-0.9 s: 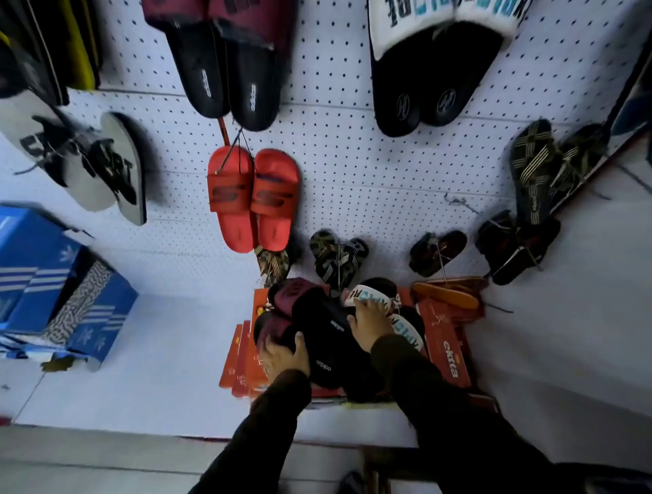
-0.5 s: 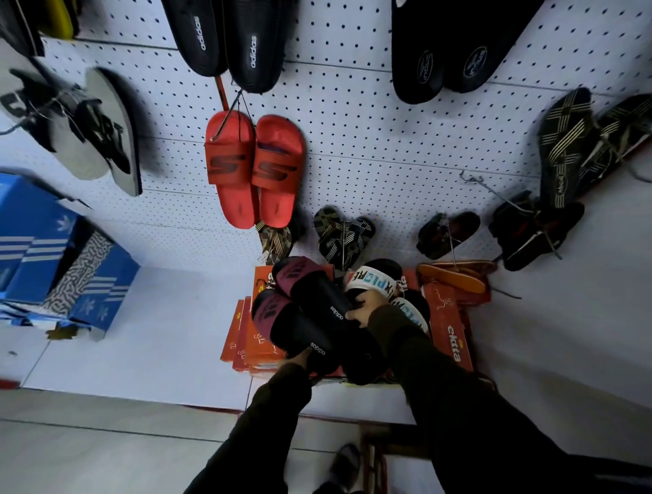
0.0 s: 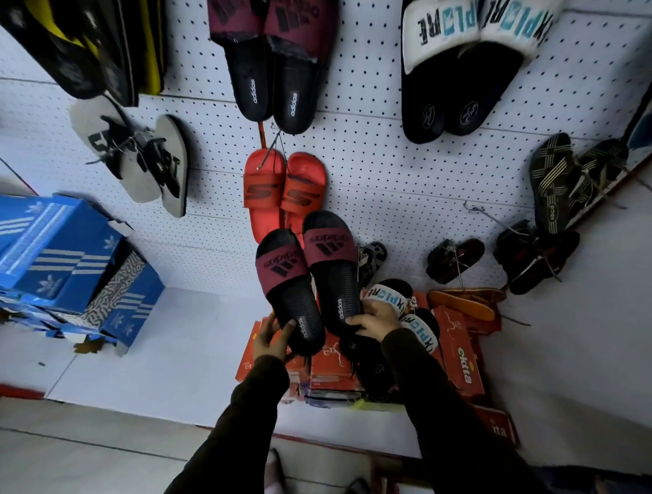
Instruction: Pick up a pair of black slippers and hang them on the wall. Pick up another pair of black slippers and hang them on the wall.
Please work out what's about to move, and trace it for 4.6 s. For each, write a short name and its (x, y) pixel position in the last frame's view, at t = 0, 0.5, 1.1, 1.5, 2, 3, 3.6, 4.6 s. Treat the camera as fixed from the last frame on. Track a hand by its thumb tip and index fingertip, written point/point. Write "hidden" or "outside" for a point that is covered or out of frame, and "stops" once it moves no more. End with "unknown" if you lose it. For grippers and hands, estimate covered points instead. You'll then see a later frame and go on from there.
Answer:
black slides with maroon straps: (311, 280) (285, 167) outside (249, 48) stops
black slides with white Explore straps: (397, 331) (397, 331) (397, 331) (397, 331) (397, 331) (395, 330) (424, 281) (526, 29)
left hand: (293, 322)/(279, 311) (250, 225)/(233, 203) (182, 59)/(157, 38) (215, 105)/(199, 87) (246, 189)/(246, 188) (360, 341)/(350, 333) (381, 316)/(372, 305) (443, 110)/(418, 99)
right hand: (347, 323)/(349, 307) (326, 238)/(335, 215) (295, 94)/(308, 71) (289, 137)/(304, 120) (322, 211)/(334, 202) (388, 382)/(397, 372) (431, 341)/(439, 315) (539, 143)/(560, 106)

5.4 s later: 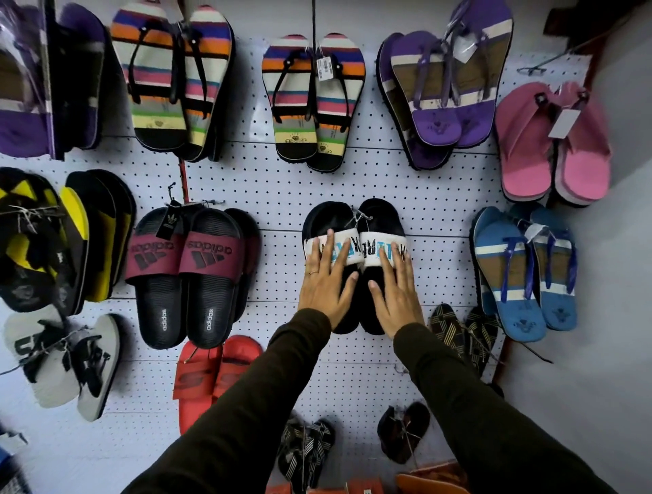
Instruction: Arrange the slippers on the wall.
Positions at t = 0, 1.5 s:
black slides with white Explore straps: (356, 263) (329, 261)
left hand: (353, 273)/(345, 239) (177, 285)/(173, 252)
right hand: (374, 280)/(384, 249) (196, 287)/(208, 255)

